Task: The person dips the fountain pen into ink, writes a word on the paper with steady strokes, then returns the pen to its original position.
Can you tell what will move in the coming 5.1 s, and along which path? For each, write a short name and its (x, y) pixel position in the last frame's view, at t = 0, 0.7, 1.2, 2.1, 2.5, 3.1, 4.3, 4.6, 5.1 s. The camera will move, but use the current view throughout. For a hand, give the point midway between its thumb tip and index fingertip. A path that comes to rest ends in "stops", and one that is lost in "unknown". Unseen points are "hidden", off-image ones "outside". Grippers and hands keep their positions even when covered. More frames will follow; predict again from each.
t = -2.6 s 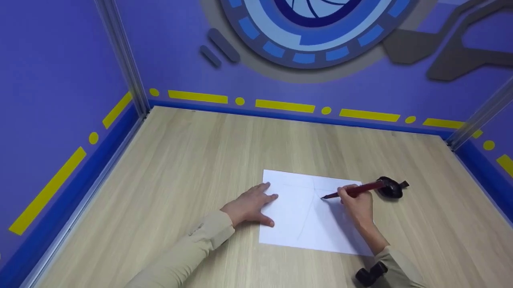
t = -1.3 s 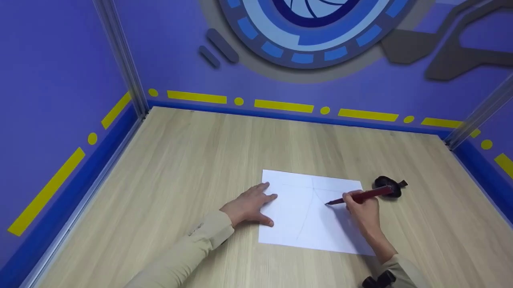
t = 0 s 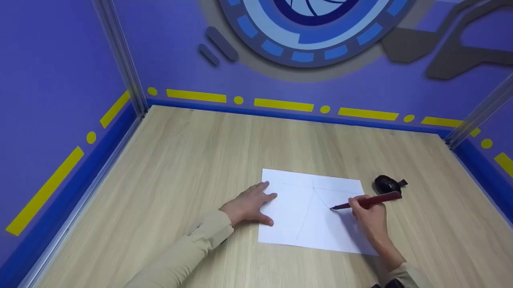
dark red fountain pen: (366, 202) (371, 207) (374, 209) (379, 211) (382, 213) (385, 215) (395, 223) (397, 224) (400, 226)
right hand: (353, 203) (358, 208) (360, 210) (365, 213) (368, 215) (371, 217) (381, 226) (382, 226) (385, 230)

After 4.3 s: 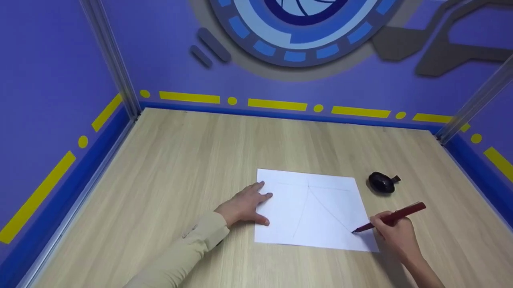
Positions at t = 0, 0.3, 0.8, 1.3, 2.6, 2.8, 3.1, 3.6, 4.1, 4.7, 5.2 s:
dark red fountain pen: (389, 219) (391, 220) (394, 222) (397, 224) (405, 229) (408, 231) (409, 231) (424, 227) (415, 230) (414, 229) (429, 213)
right hand: (375, 222) (377, 222) (379, 226) (382, 228) (390, 234) (392, 235) (393, 236) (403, 222) (401, 223) (422, 219) (434, 206)

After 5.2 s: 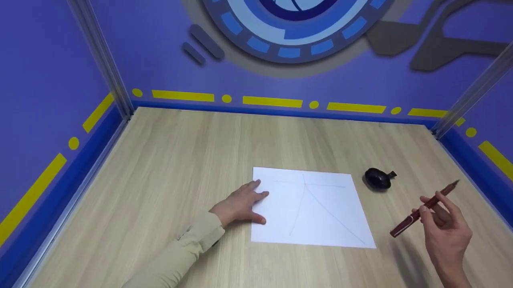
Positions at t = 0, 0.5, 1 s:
dark red fountain pen: (425, 209) (415, 203) (404, 195)
right hand: (430, 201) (412, 193) (400, 187)

